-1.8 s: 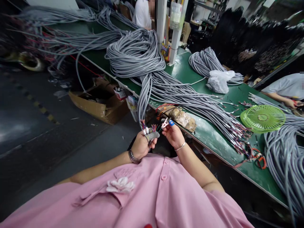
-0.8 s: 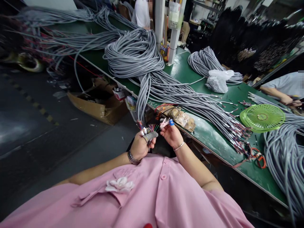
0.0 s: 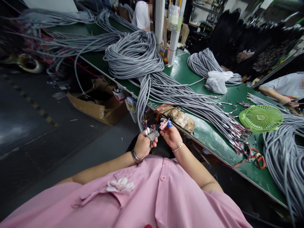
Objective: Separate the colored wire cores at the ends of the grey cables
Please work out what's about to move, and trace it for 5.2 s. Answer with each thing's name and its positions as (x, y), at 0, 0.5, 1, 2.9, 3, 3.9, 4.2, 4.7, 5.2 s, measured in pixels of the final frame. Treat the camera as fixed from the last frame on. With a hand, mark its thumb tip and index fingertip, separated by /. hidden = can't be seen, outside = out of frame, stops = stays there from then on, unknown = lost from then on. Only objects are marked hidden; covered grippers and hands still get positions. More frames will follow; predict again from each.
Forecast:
bunch of grey cables with colored wire ends: (142, 105) (141, 106) (143, 105) (144, 112) (143, 114) (136, 119) (137, 118) (141, 106) (141, 105)
left hand: (157, 133)/(156, 135) (153, 136)/(153, 137) (157, 133)/(156, 135) (153, 138)/(157, 138) (152, 140)/(156, 140) (151, 151)/(155, 150) (158, 156)/(161, 156) (159, 148)/(158, 155) (158, 141)/(156, 147)
right hand: (169, 122)/(165, 122) (170, 127)/(163, 131) (168, 121)/(163, 124) unknown

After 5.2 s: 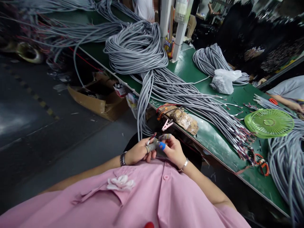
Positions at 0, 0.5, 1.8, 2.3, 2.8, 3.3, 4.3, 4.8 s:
left hand: (159, 144)/(158, 150) (160, 150)/(157, 153) (156, 142)/(153, 145) (159, 146)/(155, 150) (158, 145)/(156, 149) (160, 146)/(157, 150) (158, 142)/(155, 146) (157, 137)/(157, 139)
right hand: (160, 144)/(161, 141) (157, 142)/(161, 142) (160, 140)/(160, 142) (156, 149)/(157, 142) (160, 141)/(161, 142) (160, 140)/(160, 141) (164, 137)/(163, 139) (174, 122)/(164, 125)

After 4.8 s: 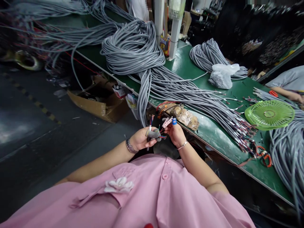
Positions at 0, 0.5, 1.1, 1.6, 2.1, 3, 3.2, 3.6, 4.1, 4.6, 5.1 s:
left hand: (158, 134)/(158, 136) (161, 134)/(161, 136) (160, 135)/(159, 139) (162, 134)/(161, 138) (162, 133)/(161, 137) (161, 133)/(160, 136) (161, 133)/(161, 136) (162, 133)/(162, 137) (161, 133)/(159, 136) (162, 133)/(160, 136) (163, 142)/(162, 146)
right hand: (174, 119)/(165, 122) (172, 117)/(165, 120) (171, 120)/(165, 122) (172, 120)/(168, 125) (173, 118)/(164, 122) (171, 119)/(166, 122) (171, 118)/(166, 121) (173, 118)/(166, 121) (172, 119)/(166, 121) (173, 116)/(166, 120) (161, 137)/(162, 137)

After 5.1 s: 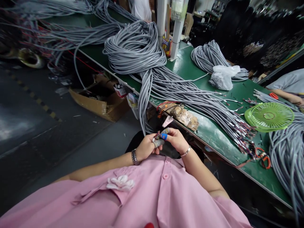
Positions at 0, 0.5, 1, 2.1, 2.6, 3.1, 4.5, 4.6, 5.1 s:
left hand: (162, 142)/(161, 145) (162, 137)/(161, 139) (162, 137)/(160, 141) (160, 137)/(159, 139) (157, 134)/(156, 137) (158, 134)/(157, 137) (160, 132)/(161, 136) stops
right hand: (161, 136)/(162, 136) (166, 137)/(166, 134) (162, 133)/(162, 134) (160, 131)/(161, 133) (160, 132)/(160, 133) (160, 131)/(161, 133) (173, 120)/(165, 125) (173, 119)/(166, 124) (174, 117)/(166, 121)

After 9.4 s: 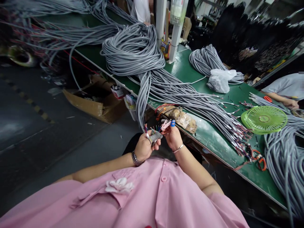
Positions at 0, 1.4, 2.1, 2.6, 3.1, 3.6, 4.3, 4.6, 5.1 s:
left hand: (159, 134)/(159, 137) (158, 133)/(157, 136) (160, 141)/(159, 143) (157, 139)/(157, 142) (157, 137)/(157, 140) (159, 133)/(158, 135) (158, 137)/(157, 139) (158, 136)/(157, 137) (159, 134)/(158, 136)
right hand: (173, 121)/(164, 125) (170, 122)/(165, 123) (161, 137)/(162, 137) (164, 140)/(163, 134) (164, 134)/(164, 135) (170, 123)/(165, 128) (174, 121)/(165, 125) (169, 123)/(165, 125) (172, 120)/(164, 122)

